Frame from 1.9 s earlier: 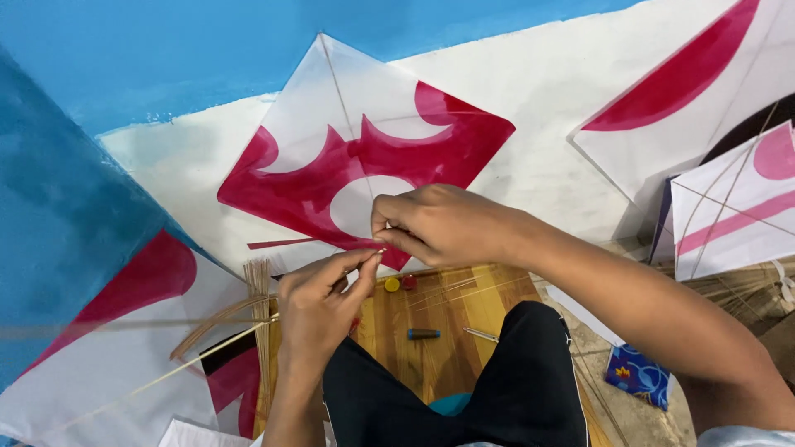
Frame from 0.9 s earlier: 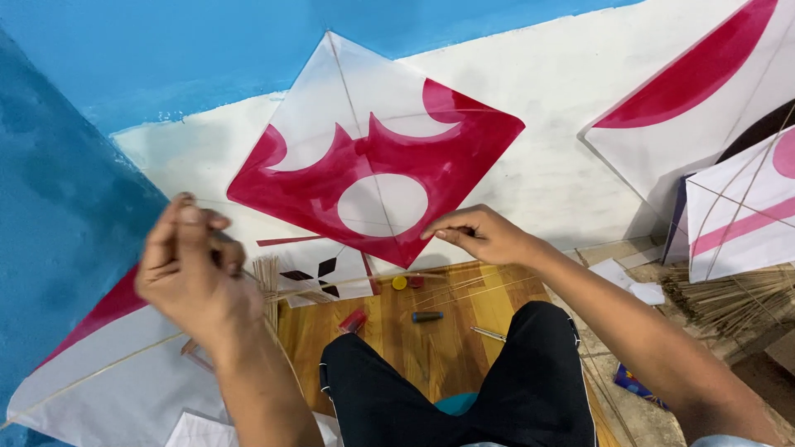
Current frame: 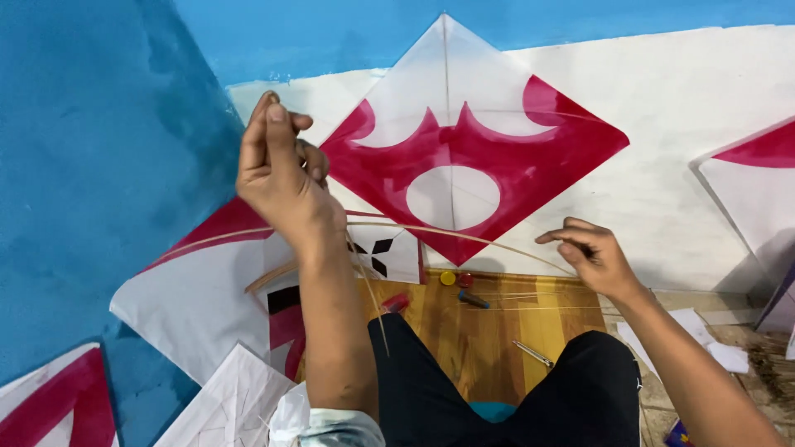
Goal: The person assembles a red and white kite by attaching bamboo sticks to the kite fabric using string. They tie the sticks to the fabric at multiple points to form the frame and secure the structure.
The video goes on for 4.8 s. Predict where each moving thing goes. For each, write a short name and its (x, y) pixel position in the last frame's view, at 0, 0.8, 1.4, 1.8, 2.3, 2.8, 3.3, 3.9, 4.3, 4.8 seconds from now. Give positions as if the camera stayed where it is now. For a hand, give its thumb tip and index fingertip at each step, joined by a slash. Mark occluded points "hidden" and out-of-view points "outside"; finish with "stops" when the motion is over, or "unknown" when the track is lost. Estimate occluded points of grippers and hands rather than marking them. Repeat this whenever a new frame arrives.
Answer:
crossed bamboo kite frame: (333, 225) (327, 211) (293, 197) (289, 208) (279, 188) (263, 195) (241, 222) (253, 209) (250, 216) (253, 218)
dark thread spool with blue tip: (473, 299) (479, 296) (476, 294) (500, 293) stops
left hand: (271, 110)/(263, 97) (313, 169)/(290, 141) (322, 195)/(281, 170) (476, 210)/(487, 192) (493, 200)/(499, 192) (482, 190)/(481, 186) (493, 203)/(492, 198) (486, 198)/(491, 197) (479, 202)/(491, 199) (480, 203)/(489, 199)
right hand: (556, 241)/(540, 241) (528, 223)/(526, 230) (520, 197)/(512, 199) (511, 195)/(509, 202) (502, 198)/(498, 198) (508, 192)/(498, 190) (497, 197)/(492, 203) (497, 207)/(492, 210) (496, 210)/(492, 216) (496, 217)/(498, 222)

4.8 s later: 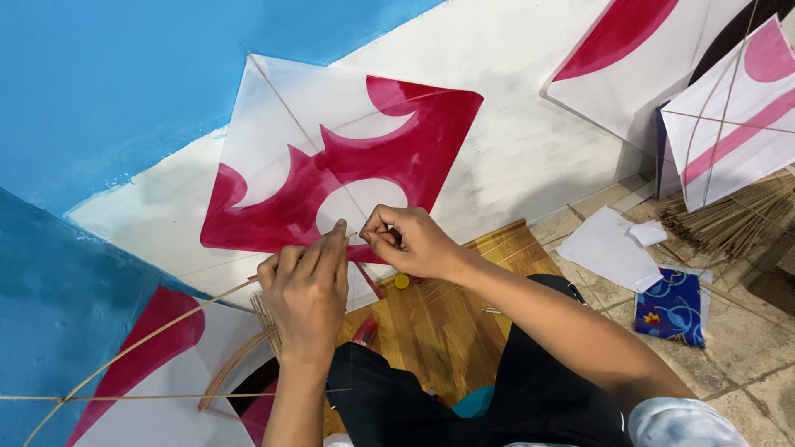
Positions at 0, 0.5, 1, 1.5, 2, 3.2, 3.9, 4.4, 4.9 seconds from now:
left hand: (338, 237)/(343, 231) (344, 239)/(343, 233) (344, 246)/(349, 242) (338, 247)/(343, 241) (339, 245)/(343, 239) (336, 249)/(333, 234) (333, 249)/(326, 234) stops
right hand: (367, 239)/(370, 242) (369, 239)/(372, 243) (363, 234)/(363, 237) (361, 245)/(366, 252) (353, 228)/(362, 236) (354, 231)/(359, 237) (355, 243)/(362, 251) (355, 231)/(360, 239) (356, 236)/(361, 245)

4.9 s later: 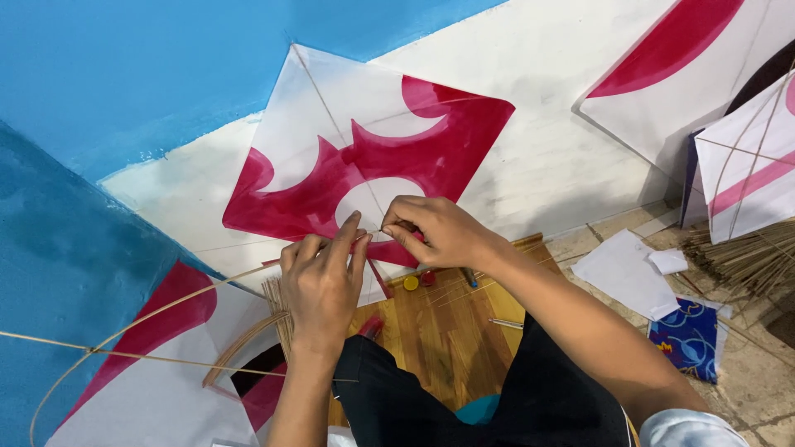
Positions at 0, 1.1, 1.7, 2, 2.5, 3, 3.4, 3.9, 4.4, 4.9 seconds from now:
crossed bamboo kite frame: (92, 350) (101, 323) (102, 324) (106, 315) (91, 344) (103, 318) (102, 323) (94, 335) (98, 328) (88, 338)
left hand: (362, 237)/(358, 219) (369, 242)/(365, 223) (371, 244)/(361, 220) (369, 243)/(357, 218) (358, 241)/(346, 219) (371, 245)/(365, 228) (378, 246)/(377, 236) (368, 242)/(373, 236) (376, 243)/(376, 240) (361, 234)/(360, 237)
right hand: (386, 227)/(390, 236) (390, 226)/(394, 235) (395, 230)/(398, 241) (388, 232)/(394, 242) (381, 249)/(387, 258) (385, 226)/(389, 236) (382, 234)/(387, 244) (381, 247)/(386, 256) (386, 231)/(386, 239) (385, 259)/(387, 263)

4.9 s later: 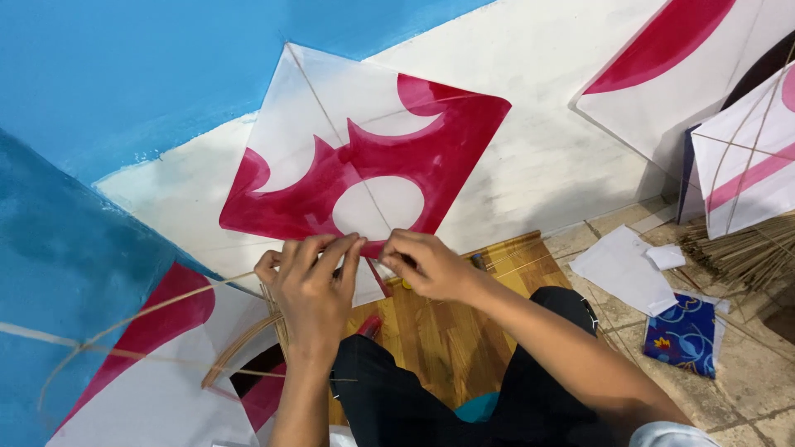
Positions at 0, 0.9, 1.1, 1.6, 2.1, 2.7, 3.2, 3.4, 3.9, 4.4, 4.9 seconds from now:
crossed bamboo kite frame: (81, 346) (74, 364) (76, 361) (76, 352) (77, 349) (81, 345) (79, 350) (80, 352) (78, 357) stops
right hand: (383, 260)/(385, 264) (373, 250)/(371, 242) (373, 248)/(386, 232) (371, 245)/(364, 238) (369, 246)/(363, 237) (371, 246)/(365, 240) (369, 245)/(365, 239) (368, 247)/(364, 241) (361, 249)/(358, 243) stops

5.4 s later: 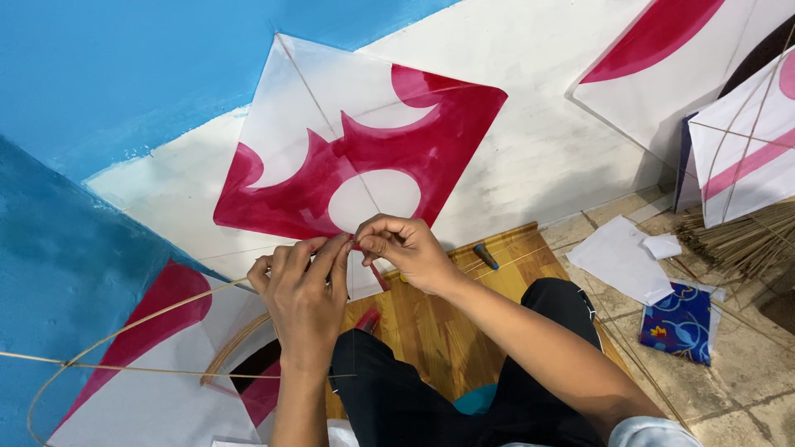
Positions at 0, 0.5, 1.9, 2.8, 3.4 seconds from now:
crossed bamboo kite frame: (67, 364) (68, 360) (105, 290) (107, 289) (95, 302)
left hand: (347, 241)/(340, 239) (348, 242)/(342, 239) (357, 257)/(357, 263) (350, 268)/(365, 262) (356, 265)/(353, 257)
right hand: (360, 240)/(356, 241) (358, 240)/(352, 244) (359, 265)/(355, 267) (362, 261)/(360, 262) (383, 245)/(383, 254)

